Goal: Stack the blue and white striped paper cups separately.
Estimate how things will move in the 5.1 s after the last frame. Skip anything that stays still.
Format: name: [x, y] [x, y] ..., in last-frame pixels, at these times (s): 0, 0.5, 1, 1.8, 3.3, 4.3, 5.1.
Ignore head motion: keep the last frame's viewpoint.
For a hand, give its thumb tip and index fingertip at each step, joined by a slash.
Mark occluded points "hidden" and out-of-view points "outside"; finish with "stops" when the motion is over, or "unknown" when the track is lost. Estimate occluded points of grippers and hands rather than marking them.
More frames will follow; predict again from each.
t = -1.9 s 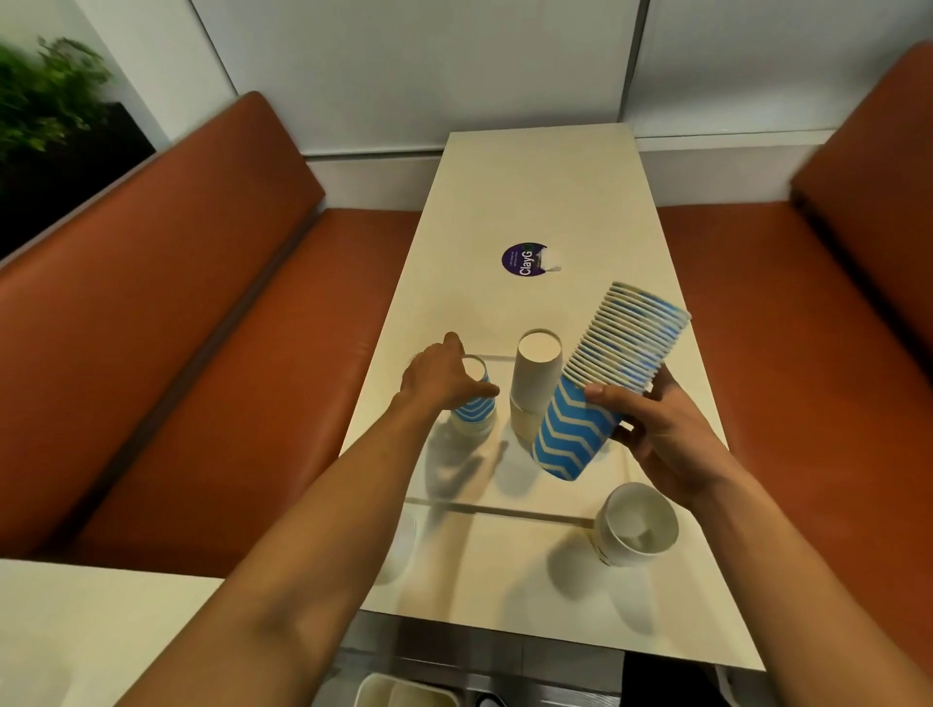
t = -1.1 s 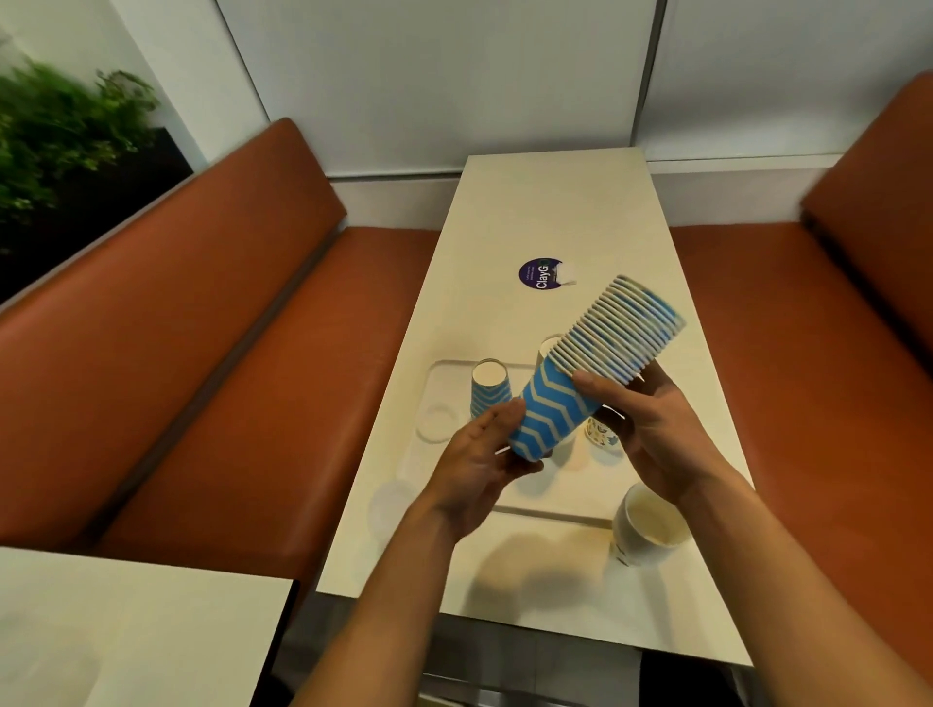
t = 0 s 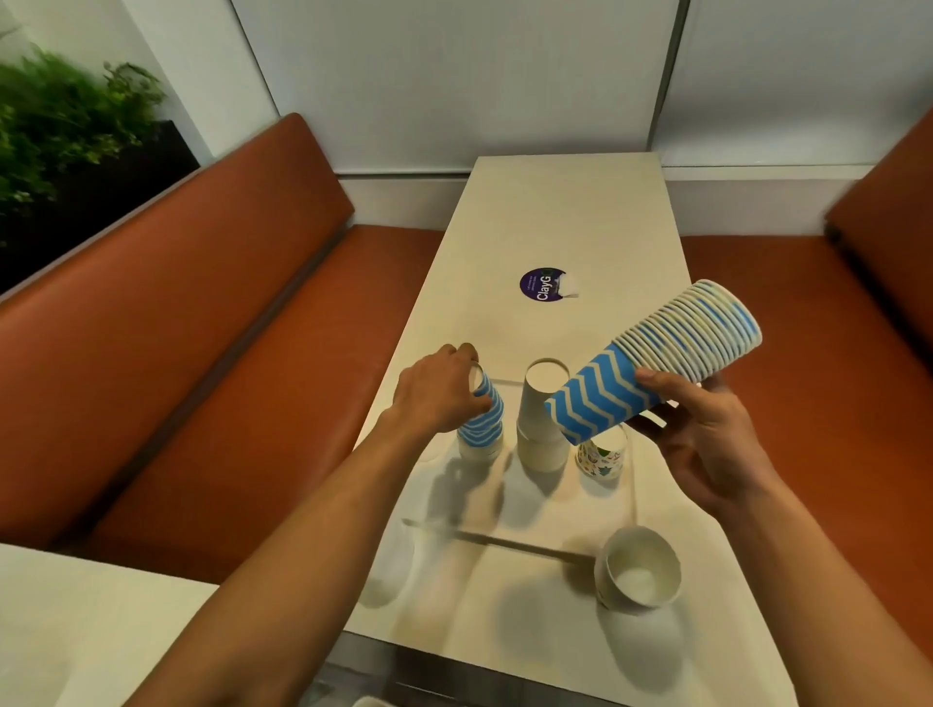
stack of blue and white striped paper cups: [656, 361] [634, 359] [583, 367] [645, 367] [585, 396] [530, 435] [612, 407]
blue and white striped paper cup: hidden hidden hidden [434, 418] [470, 419] stops
left hand: [491, 390]/[471, 355] [501, 409]/[481, 373] [543, 421]/[524, 388] [449, 422]/[422, 390] [480, 381]/[461, 357] [468, 453]/[476, 418] [438, 372]/[414, 349]
right hand: [640, 383]/[655, 337] [627, 369]/[631, 334] [565, 397]/[585, 349] [634, 392]/[642, 351] [573, 431]/[581, 379] [542, 477]/[569, 386] [625, 450]/[654, 383]

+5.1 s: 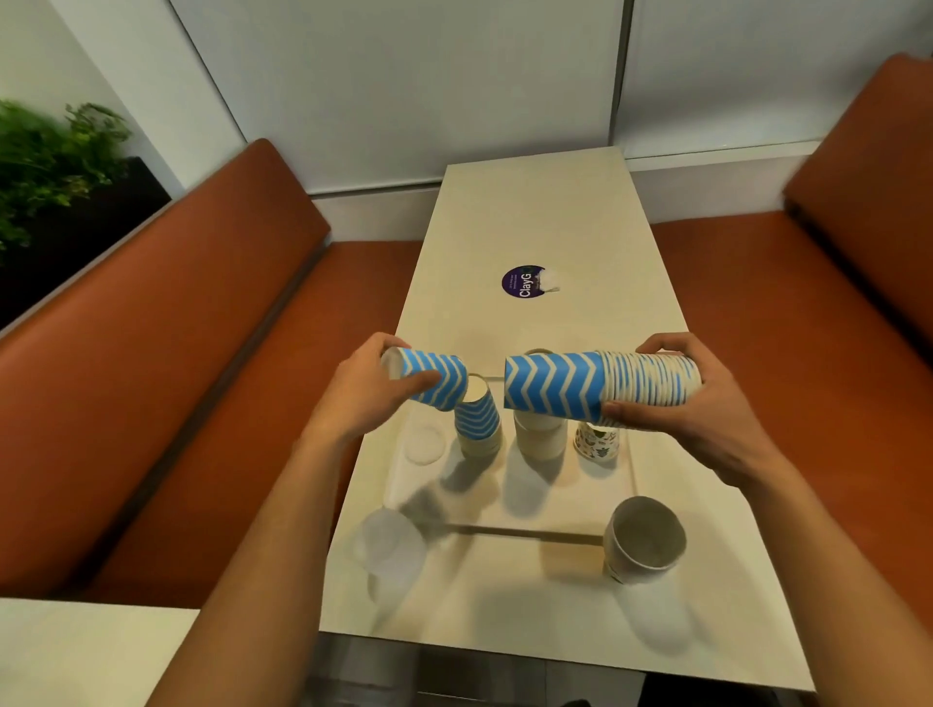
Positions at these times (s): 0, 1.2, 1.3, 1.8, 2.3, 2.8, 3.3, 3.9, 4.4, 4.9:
stack of blue and white striped paper cups: [602, 385] [590, 397] [574, 401] [587, 391] [614, 371] [615, 381] [575, 389] [576, 381] [595, 374] [588, 384]
blue and white striped paper cup: [427, 376] [475, 420] [475, 420] [475, 420] [475, 420] hidden hidden hidden hidden hidden
blue and white striped paper cup: hidden hidden hidden [454, 388] [461, 378] [479, 407] [473, 418] [473, 418] [473, 418] hidden
blue and white striped paper cup: hidden hidden hidden hidden hidden hidden hidden [475, 381] [454, 367] [475, 404]
left hand: [435, 372]/[408, 353] [495, 365]/[483, 350] [518, 405]/[504, 371] [448, 381]/[437, 369] [468, 377]/[440, 346] [494, 409]/[471, 371] [492, 385]/[489, 357] [449, 362]/[450, 374] [459, 356]/[438, 330] [490, 399]/[473, 365]
right hand: [618, 422]/[638, 359] [606, 437]/[628, 370] [591, 438]/[613, 371] [587, 432]/[615, 366] [623, 407]/[653, 347] [624, 416]/[650, 358] [585, 424]/[609, 359] [571, 416]/[601, 355] [602, 403]/[631, 350] [593, 411]/[621, 357]

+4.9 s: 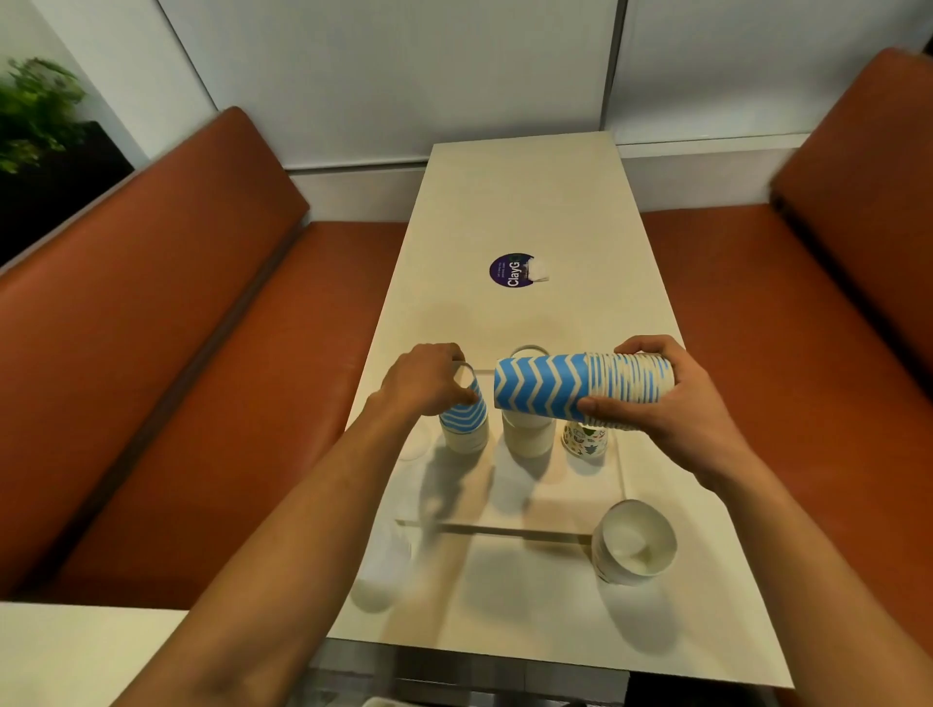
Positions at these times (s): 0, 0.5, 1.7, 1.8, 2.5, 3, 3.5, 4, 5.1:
stack of blue and white striped paper cups: [583, 386] [551, 383] [603, 385] [600, 389] [577, 389] [593, 372] [598, 372] [586, 378] [598, 355]
blue and white striped paper cup: hidden hidden [461, 388] [462, 396] [465, 413] [465, 413] hidden hidden hidden
blue and white striped paper cup: hidden hidden hidden hidden hidden [457, 353] [455, 376] [462, 397] [456, 398]
left hand: [478, 396]/[460, 359] [486, 395]/[490, 355] [470, 383]/[461, 347] [473, 390]/[463, 354] [503, 367]/[501, 346] [447, 352]/[433, 323] [466, 376]/[441, 335] [483, 390]/[450, 338] [424, 323]/[396, 296]
right hand: [589, 416]/[618, 358] [558, 416]/[586, 355] [609, 418]/[637, 360] [607, 421]/[636, 363] [583, 425]/[608, 359] [602, 407]/[621, 346] [611, 405]/[632, 346] [601, 410]/[619, 348] [606, 379]/[631, 330]

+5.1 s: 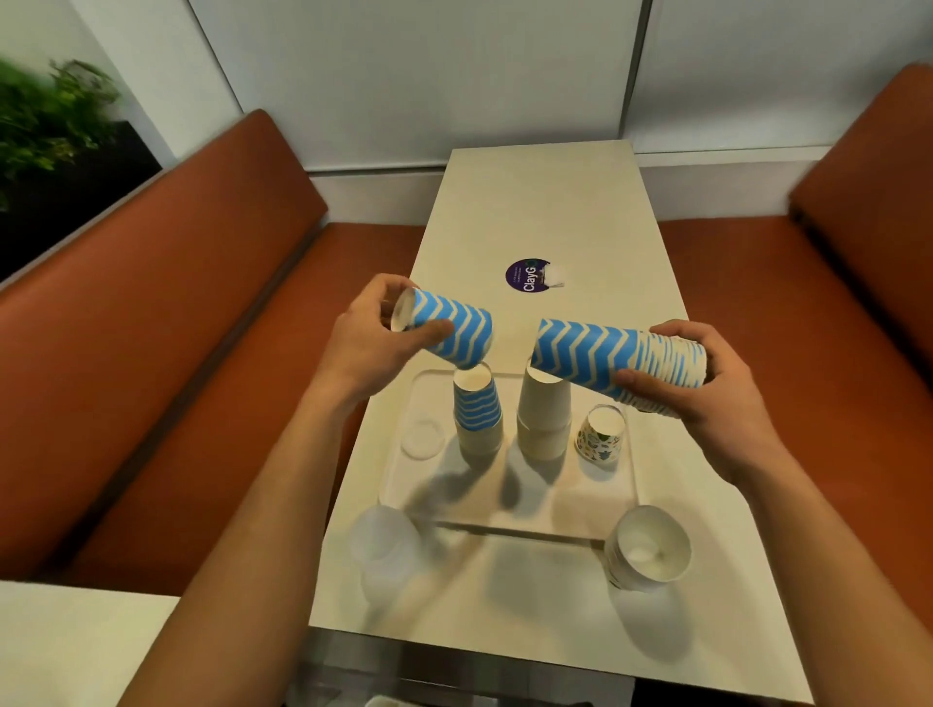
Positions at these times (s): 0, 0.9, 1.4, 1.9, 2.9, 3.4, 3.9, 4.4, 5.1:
stack of blue and white striped paper cups: [618, 360] [619, 372] [584, 385] [614, 371] [587, 385] [566, 392] [608, 380] [613, 382] [578, 391]
blue and white striped paper cup: [445, 325] [479, 394] [481, 414] [481, 414] hidden hidden hidden hidden hidden
blue and white striped paper cup: hidden hidden hidden [459, 343] [481, 402] [481, 402] [481, 402] hidden hidden
blue and white striped paper cup: hidden hidden hidden hidden hidden [507, 386] [456, 352] [482, 394] [483, 421]
left hand: [447, 324]/[420, 297] [490, 374]/[459, 336] [523, 376]/[519, 343] [455, 331]/[439, 300] [472, 336]/[455, 319] [498, 387]/[491, 361] [459, 352]/[442, 313] [496, 395]/[483, 350] [509, 371]/[515, 356]
right hand: [627, 384]/[652, 336] [635, 390]/[649, 342] [602, 406]/[612, 351] [627, 392]/[643, 342] [612, 415]/[616, 358] [592, 416]/[592, 358] [635, 399]/[640, 351] [642, 405]/[645, 351] [610, 415]/[607, 357]

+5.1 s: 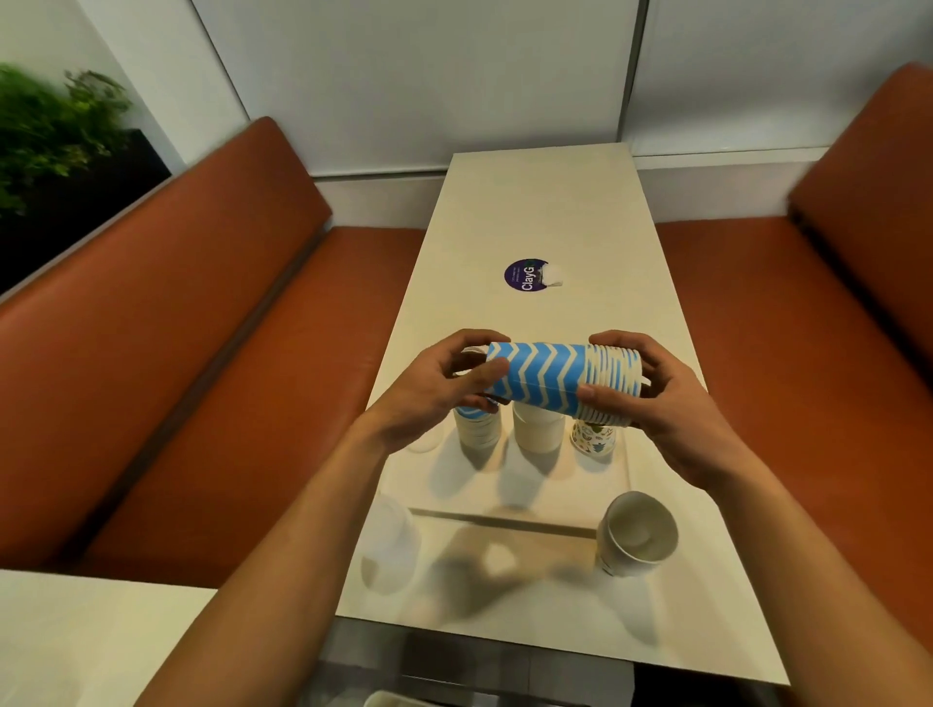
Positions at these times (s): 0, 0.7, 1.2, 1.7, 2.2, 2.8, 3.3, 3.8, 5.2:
stack of blue and white striped paper cups: [566, 378] [600, 363] [590, 375] [549, 397] [579, 381] [591, 371] [594, 373] [594, 380] [594, 366]
blue and white striped paper cup: hidden [466, 361] [476, 384] hidden hidden [479, 394] [479, 394] hidden hidden
small bunch of blue and white striped paper cups: hidden hidden hidden hidden [489, 378] [430, 346] [463, 361] [474, 390] [475, 394]
left hand: [499, 359]/[507, 345] [473, 348]/[460, 315] [494, 365]/[466, 328] [564, 388]/[550, 362] [530, 373]/[525, 349] [484, 336]/[474, 322] [502, 378]/[458, 341] [506, 372]/[485, 357] [485, 325]/[458, 297]
right hand: [594, 398]/[593, 345] [622, 378]/[630, 334] [614, 399]/[618, 346] [566, 425]/[562, 359] [586, 410]/[583, 347] [623, 401]/[616, 338] [626, 397]/[622, 341] [624, 404]/[619, 348] [619, 387]/[621, 336]

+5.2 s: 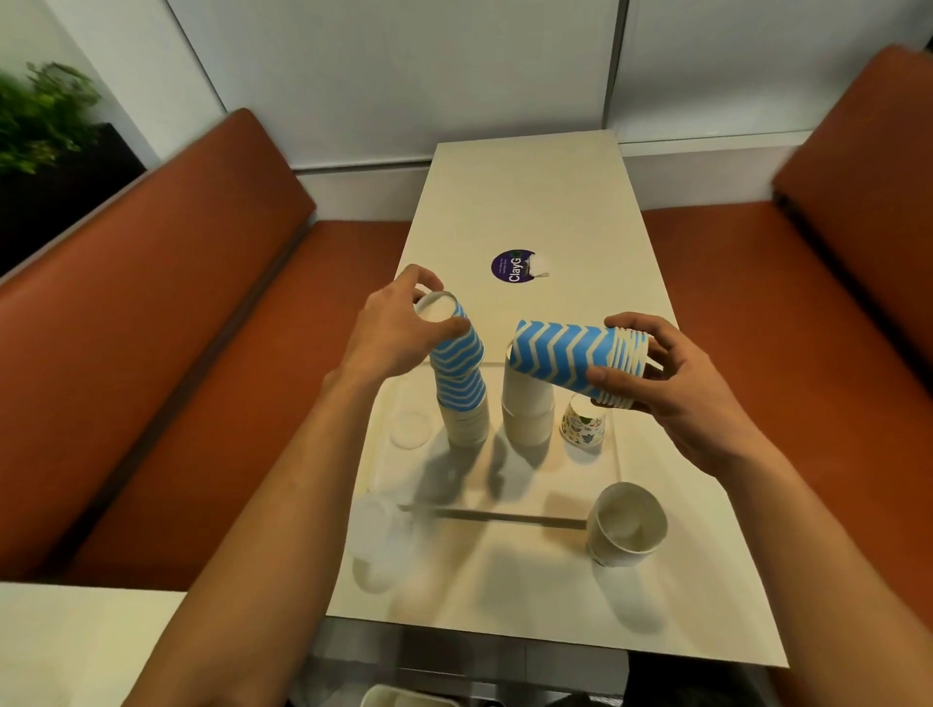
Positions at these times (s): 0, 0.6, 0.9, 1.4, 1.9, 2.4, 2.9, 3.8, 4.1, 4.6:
stack of blue and white striped paper cups: [579, 359] [563, 364] [546, 363] [507, 363] [550, 328] [555, 328] [516, 340] [567, 317] [564, 320] [535, 338]
blue and white striped paper cup: [449, 332] [460, 371] [457, 374] [457, 374] [457, 374] hidden hidden hidden hidden hidden
blue and white striped paper cup: hidden hidden hidden hidden [434, 328] [458, 363] [465, 378] hidden hidden hidden
blue and white striped paper cup: hidden hidden hidden hidden hidden hidden hidden [451, 340] [458, 364] [450, 344]
left hand: [469, 319]/[440, 291] [482, 362]/[457, 326] [458, 296]/[453, 301] [469, 344]/[478, 340] [456, 319]/[419, 291] [486, 358]/[452, 328] [476, 324]/[466, 314] [478, 342]/[435, 310] [487, 365]/[443, 335] [486, 331]/[501, 334]
right hand: [604, 380]/[605, 327] [593, 393]/[591, 335] [578, 394]/[573, 330] [545, 384]/[546, 324] [580, 350]/[588, 301] [581, 346]/[591, 302] [548, 362]/[551, 309] [595, 347]/[605, 294] [593, 355]/[601, 294] [574, 365]/[574, 310]

